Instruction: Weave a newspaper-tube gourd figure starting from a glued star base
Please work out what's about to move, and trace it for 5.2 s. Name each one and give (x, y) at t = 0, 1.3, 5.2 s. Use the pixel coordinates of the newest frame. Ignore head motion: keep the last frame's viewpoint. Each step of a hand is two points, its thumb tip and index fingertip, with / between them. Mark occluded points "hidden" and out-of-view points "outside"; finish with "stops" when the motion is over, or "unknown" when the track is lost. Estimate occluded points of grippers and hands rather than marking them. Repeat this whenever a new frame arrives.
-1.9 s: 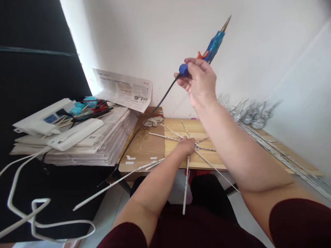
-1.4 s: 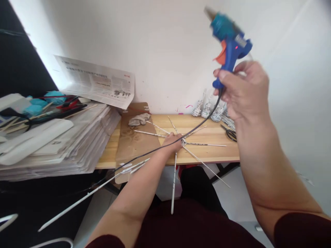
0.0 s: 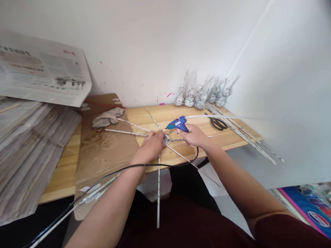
blue hot glue gun: (179, 125) (177, 125) (83, 147)
right hand: (177, 130)/(181, 134) (176, 131)/(179, 132) (71, 188)/(89, 187)

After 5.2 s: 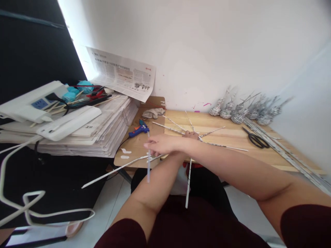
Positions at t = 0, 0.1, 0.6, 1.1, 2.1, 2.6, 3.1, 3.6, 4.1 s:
left hand: (199, 142)/(198, 138) (198, 143)/(198, 139) (196, 144)/(197, 138) (194, 142)/(196, 137) (195, 142)/(194, 136) stops
right hand: (144, 147)/(150, 151) (139, 151)/(147, 157) (132, 160)/(145, 158) (206, 143)/(203, 144) (290, 145)/(285, 142) (302, 161)/(300, 159) (309, 163)/(312, 163) (293, 166)/(295, 167) (296, 158)/(299, 161)

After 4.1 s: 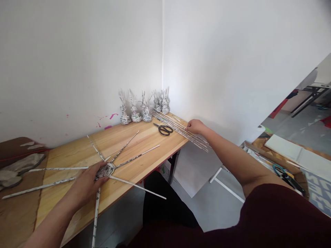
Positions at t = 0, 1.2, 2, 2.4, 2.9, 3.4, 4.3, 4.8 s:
rolled newspaper tube: (182, 126) (135, 141) (131, 139) stops
right hand: (186, 130)/(188, 131) (131, 152)/(128, 150) (116, 149)/(114, 151) (115, 151)/(113, 154) (114, 150)/(112, 154) (113, 150)/(109, 157) (115, 152)/(110, 158) (115, 153)/(108, 160)

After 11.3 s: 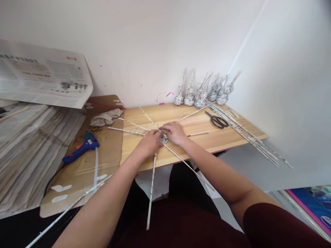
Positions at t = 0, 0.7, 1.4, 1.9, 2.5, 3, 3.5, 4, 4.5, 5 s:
woven newspaper star base: (163, 138) (163, 137) (163, 138) (164, 138) (163, 138) (162, 137) (161, 137) (161, 138) (159, 143) (159, 144)
left hand: (161, 143)/(163, 133) (161, 143)/(163, 133) (161, 143)/(163, 133) (161, 144)/(162, 133) (161, 143)/(163, 134) (161, 144)/(161, 128) (161, 144)/(161, 129) (161, 145)/(162, 133) (159, 150)/(159, 136) (159, 150)/(158, 138)
right hand: (169, 132)/(160, 129) (171, 131)/(162, 126) (168, 132)/(162, 131) (171, 131)/(164, 127) (166, 132)/(162, 130) (172, 131)/(164, 124) (169, 132)/(162, 127) (169, 130)/(166, 126) (167, 128)/(167, 129) (173, 129)/(169, 129)

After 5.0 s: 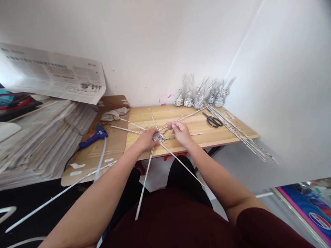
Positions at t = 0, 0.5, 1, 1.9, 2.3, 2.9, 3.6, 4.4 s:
rolled newspaper tube: (182, 118) (183, 118) (182, 118) (190, 116) (200, 128) (201, 131) (203, 133) (205, 134)
left hand: (158, 143)/(158, 132) (158, 143)/(158, 132) (158, 143)/(157, 127) (158, 143)/(160, 135) (159, 143)/(159, 135) (159, 144)/(160, 138) (157, 144)/(158, 131) (156, 130)/(151, 133)
right hand: (171, 124)/(168, 125) (194, 143)/(197, 150) (185, 141)/(182, 141) (165, 127)/(161, 129) (162, 133)/(162, 130) (162, 134)/(161, 130) (161, 140)/(162, 131) (160, 141)/(161, 132)

